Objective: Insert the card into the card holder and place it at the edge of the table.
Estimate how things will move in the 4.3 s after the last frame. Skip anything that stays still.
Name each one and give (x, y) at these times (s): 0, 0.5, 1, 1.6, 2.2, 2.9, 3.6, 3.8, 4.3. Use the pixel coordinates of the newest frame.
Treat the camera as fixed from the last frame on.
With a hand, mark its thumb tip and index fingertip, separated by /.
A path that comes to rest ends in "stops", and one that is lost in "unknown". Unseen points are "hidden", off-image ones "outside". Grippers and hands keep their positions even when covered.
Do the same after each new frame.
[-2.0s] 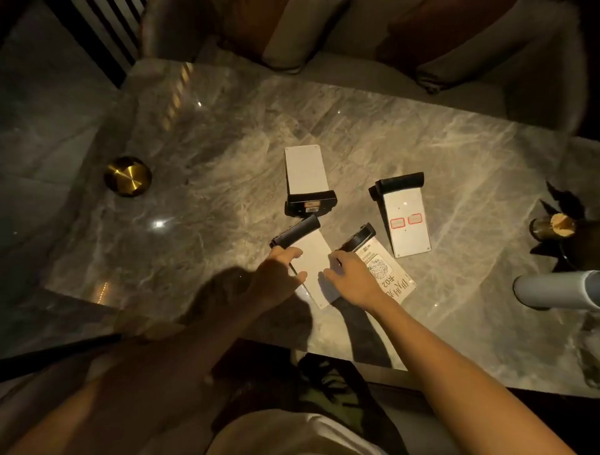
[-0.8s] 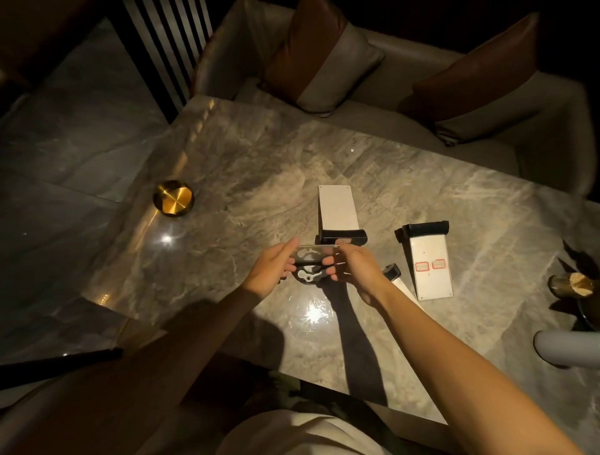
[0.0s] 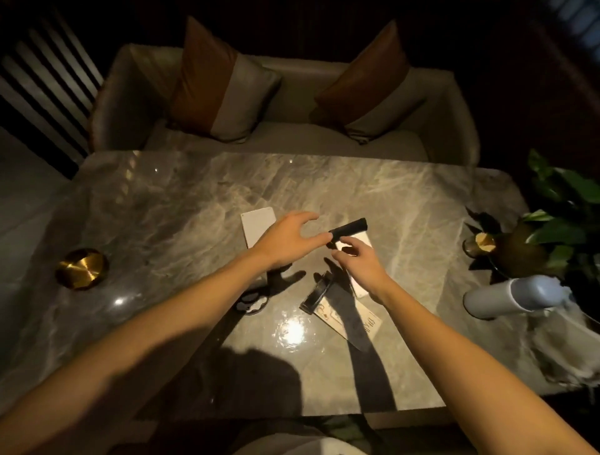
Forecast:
table card holder with black base (09): (354, 250) (364, 247) (365, 252) (376, 233) (379, 224) stops
table card holder with black base (02): (341, 311) (341, 311) (341, 311) (341, 311) (341, 311) (350, 310) (354, 305) (358, 295) (367, 286)
left hand: (331, 234)/(320, 214) (369, 250)/(348, 237) (360, 254)/(348, 240) (366, 214)/(365, 223) (368, 209)/(370, 219) (339, 293)/(338, 276) (324, 311)/(318, 292) (341, 295)/(332, 273) (364, 273)/(366, 262)
right hand: (333, 250)/(337, 237) (372, 249)/(384, 229) (376, 254)/(374, 248) (397, 222)/(391, 226) (400, 225)/(392, 221) (374, 323)/(377, 317) (389, 317)/(386, 314) (390, 297)/(389, 295) (393, 289)/(389, 285)

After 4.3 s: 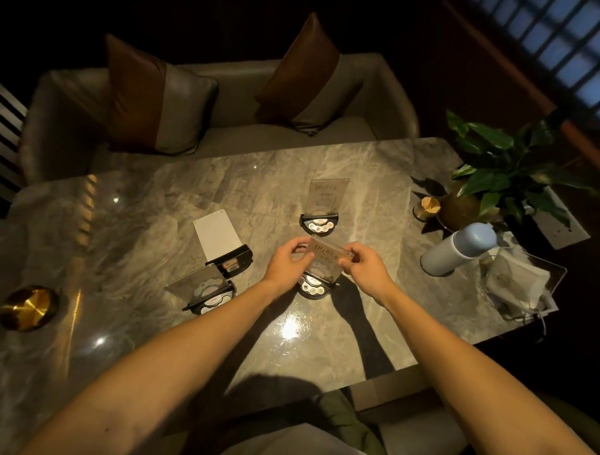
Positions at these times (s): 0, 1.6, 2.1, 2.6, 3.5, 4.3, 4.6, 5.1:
table card holder with black base (10): (222, 242) (216, 236) (222, 207) (245, 210) (247, 222) stops
right hand: (342, 263)/(338, 261) (226, 234)/(231, 224) (219, 202)/(217, 210) (248, 204)/(239, 199) (259, 215)/(255, 212) (318, 188)/(323, 168) (338, 191)/(347, 163) (341, 189)/(335, 186)

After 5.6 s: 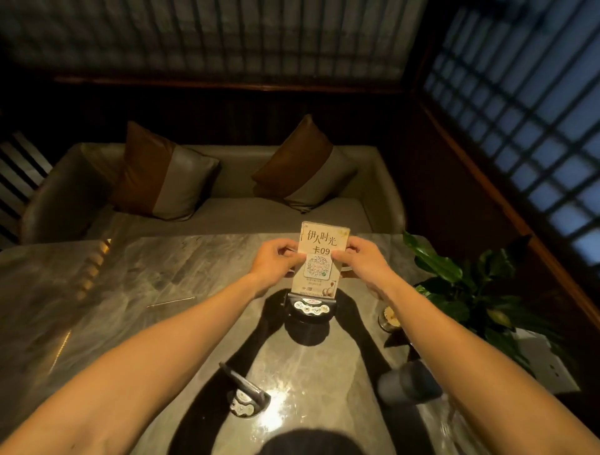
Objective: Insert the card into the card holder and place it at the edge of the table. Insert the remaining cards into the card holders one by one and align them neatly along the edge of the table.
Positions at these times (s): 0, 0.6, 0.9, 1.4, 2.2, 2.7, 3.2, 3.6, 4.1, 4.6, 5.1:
table card holder with black base (09): (318, 267) (395, 224) (407, 223) (410, 238) (416, 231) (421, 228) stops
table card holder with black base (02): (245, 390) (245, 390) (245, 390) (245, 390) (245, 390) (245, 390) (248, 384) (269, 358) (343, 261) (373, 231) (375, 230)
left hand: (307, 254)/(308, 248) (398, 207)/(396, 205) (410, 208)/(409, 206) (412, 222)/(410, 221) (377, 217)/(366, 214) (284, 271)/(274, 260) (229, 381)/(241, 360) (253, 340)/(245, 343) (338, 241)/(337, 241) (373, 215)/(371, 216) (373, 217)/(369, 214)
right hand: (335, 250)/(333, 241) (424, 204)/(420, 195) (436, 202)/(433, 198) (439, 216)/(438, 214) (425, 199)/(426, 199) (293, 267)/(300, 247) (254, 411)/(250, 384) (286, 336)/(279, 335) (362, 236)/(359, 236) (398, 211)/(394, 212) (396, 214)/(391, 207)

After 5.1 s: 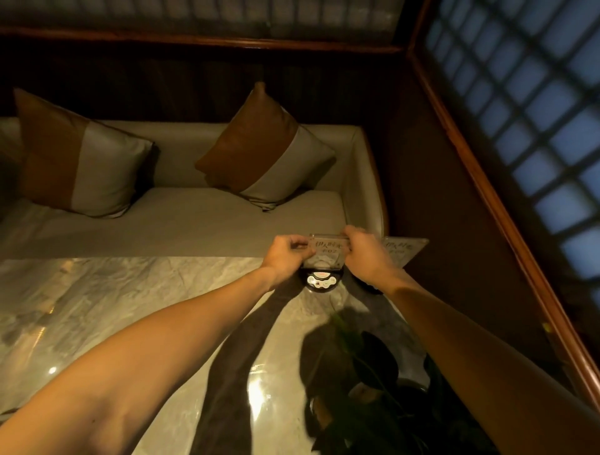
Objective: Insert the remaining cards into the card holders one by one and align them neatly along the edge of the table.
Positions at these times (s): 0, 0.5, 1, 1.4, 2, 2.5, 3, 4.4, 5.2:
table card holder with black base (10): outside outside outside outside (7, 421) (189, 297) (255, 264) (262, 260) (262, 260)
left hand: (312, 252)/(310, 245) (219, 264)/(209, 238) outside outside outside (174, 277)/(175, 275) (243, 253)/(242, 252) outside outside
right hand: (345, 251)/(340, 239) (253, 258)/(262, 220) outside/(21, 309) outside (44, 380)/(26, 381) (207, 270)/(199, 264) (274, 247)/(270, 248) outside outside

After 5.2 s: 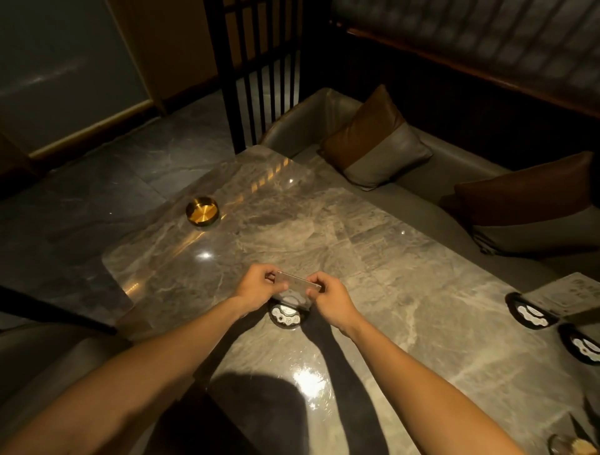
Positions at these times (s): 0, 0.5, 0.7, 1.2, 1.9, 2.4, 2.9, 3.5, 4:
table card holder with black base (03): (292, 299) (395, 278) (451, 267) (514, 264) (517, 264) (525, 265) stops
table card holder with black base (02): (583, 341) (583, 341) (583, 341) (583, 341) (583, 341) (583, 341) outside outside outside
left hand: (286, 289)/(285, 283) (392, 261)/(393, 260) (444, 252)/(445, 252) (505, 250)/(511, 248) (532, 254)/(517, 243) outside outside outside outside
right hand: (310, 294)/(305, 291) (420, 267)/(414, 262) (477, 254)/(473, 252) (543, 260)/(534, 256) (585, 263)/(578, 246) outside outside outside outside

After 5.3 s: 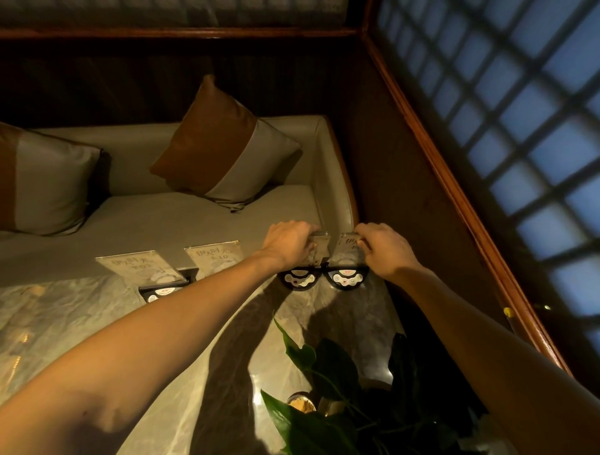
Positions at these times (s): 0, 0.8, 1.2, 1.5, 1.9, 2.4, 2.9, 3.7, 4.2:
table card holder with black base (02): (303, 263) (300, 262) (267, 272) stops
table card holder with black base (10): (217, 259) (217, 259) (217, 259) (218, 271) (224, 267) (242, 264) stops
left hand: (314, 240)/(320, 234) (299, 248)/(300, 217) (208, 263)/(209, 218) (178, 260)/(185, 236) (212, 245)/(216, 242) (229, 242)/(235, 238) (224, 246)/(230, 240) (222, 245)/(228, 240) (211, 246)/(218, 228)
right hand: (360, 240)/(353, 234) (350, 243)/(351, 214) (246, 241)/(244, 205) (220, 248)/(210, 247) (234, 244)/(231, 244) (251, 241)/(246, 243) (246, 241)/(241, 241) (256, 240)/(250, 243) (265, 208)/(265, 212)

